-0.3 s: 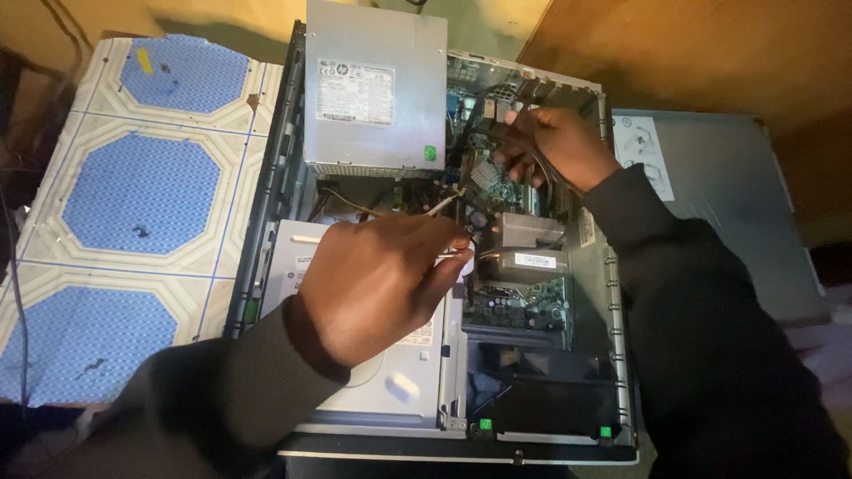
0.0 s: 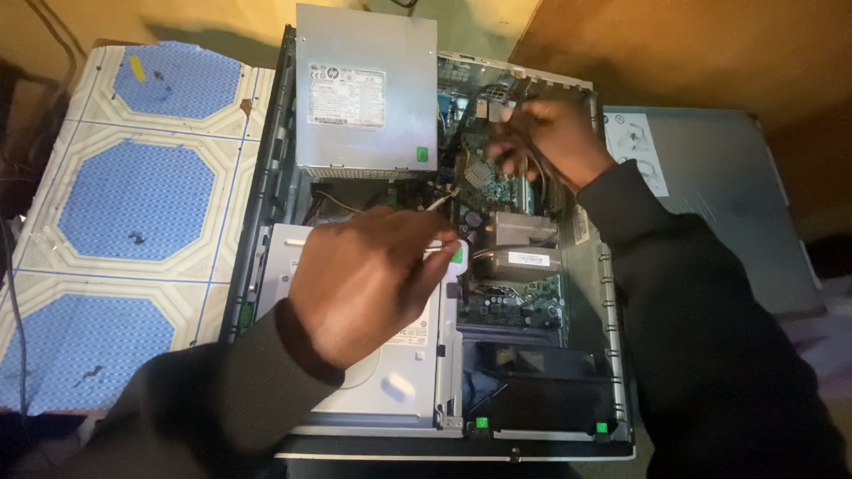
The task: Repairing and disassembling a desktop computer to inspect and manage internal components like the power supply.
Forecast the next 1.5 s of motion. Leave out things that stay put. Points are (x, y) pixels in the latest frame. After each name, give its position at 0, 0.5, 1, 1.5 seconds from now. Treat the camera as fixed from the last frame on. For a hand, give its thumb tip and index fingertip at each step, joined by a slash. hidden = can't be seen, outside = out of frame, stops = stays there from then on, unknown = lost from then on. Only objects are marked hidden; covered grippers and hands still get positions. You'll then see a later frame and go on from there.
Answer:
small screwdriver: (437, 249) (432, 224) (505, 188) (492, 164)
black power cable: (524, 142) (547, 82) stops
left hand: (448, 251)/(441, 245) (465, 269)/(487, 217) (439, 230)/(442, 196) (488, 330)/(484, 310)
right hand: (509, 117)/(496, 133) (582, 125)/(560, 120) (555, 212)/(551, 188) (498, 178)/(503, 164)

